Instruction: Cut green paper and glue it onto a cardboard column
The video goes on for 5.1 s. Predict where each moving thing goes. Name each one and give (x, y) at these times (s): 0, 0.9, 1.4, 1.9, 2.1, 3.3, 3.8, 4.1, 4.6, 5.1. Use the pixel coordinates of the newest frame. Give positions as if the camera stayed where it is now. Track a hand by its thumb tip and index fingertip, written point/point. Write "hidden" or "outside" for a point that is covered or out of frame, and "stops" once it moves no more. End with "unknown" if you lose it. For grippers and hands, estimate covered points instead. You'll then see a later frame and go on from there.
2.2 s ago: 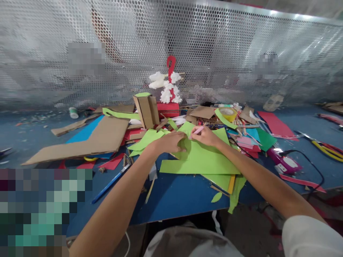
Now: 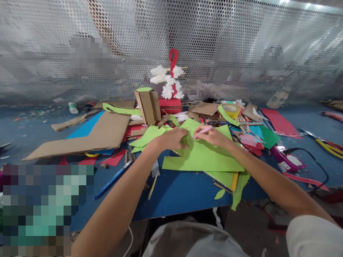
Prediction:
large light green paper sheet: (206, 153) (206, 154) (206, 154) (205, 154) (205, 154) (205, 156) (205, 156) (205, 156) (205, 156) (206, 137)
pink pen: (203, 131) (204, 141) (204, 143) (204, 143) (205, 143) (204, 145) (204, 147) (204, 147) (204, 146) (198, 149)
left hand: (188, 147)/(189, 137) (189, 147)/(189, 136) (187, 147)/(189, 135) (190, 156)/(190, 136) stops
right hand: (195, 136)/(195, 138) (196, 144)/(195, 146) (195, 147)/(195, 150) (195, 147)/(196, 150) (196, 147)/(196, 150) (195, 151)/(196, 154) (196, 153)/(195, 155) (197, 152)/(196, 155) (196, 151)/(195, 154) (189, 154)/(190, 155)

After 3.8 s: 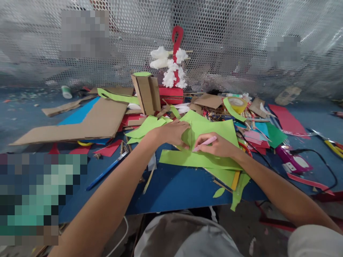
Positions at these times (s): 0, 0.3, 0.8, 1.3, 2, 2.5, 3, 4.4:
large light green paper sheet: (206, 152) (206, 152) (206, 152) (208, 132) stops
pink pen: (206, 142) (206, 142) (206, 141) (199, 144) (199, 145) (200, 145) (199, 144) (205, 142)
right hand: (197, 148)/(196, 151) (197, 148)/(197, 151) (197, 146)/(196, 149) (189, 149)/(191, 150) (188, 149)/(190, 151) (189, 150)/(192, 151) (189, 149)/(194, 151) (194, 148)/(200, 149)

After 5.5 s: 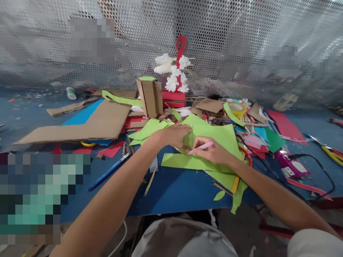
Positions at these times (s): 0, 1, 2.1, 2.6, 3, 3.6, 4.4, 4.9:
large light green paper sheet: (209, 134) (206, 150) (200, 133) (195, 124) (203, 121) (183, 107) (183, 92) (179, 91)
pink pen: (202, 147) (215, 136) (248, 115) (231, 120) (244, 116) (213, 123) hidden hidden
left hand: (190, 153)/(192, 133) (187, 145)/(190, 132) (190, 120)/(182, 102) (185, 110)/(168, 87) (192, 129)/(189, 118) (175, 120)/(176, 115) (180, 111)/(179, 106) (178, 111)/(177, 108)
right hand: (192, 151)/(197, 152) (206, 135)/(201, 134) (239, 109)/(235, 103) (219, 124)/(220, 112) (232, 113)/(234, 103) (208, 125)/(205, 121) (212, 125)/(207, 123) (213, 120)/(209, 117)

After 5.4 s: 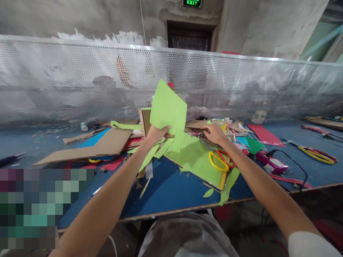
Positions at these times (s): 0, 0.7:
right hand: (204, 132)/(201, 129) (194, 131)/(189, 132)

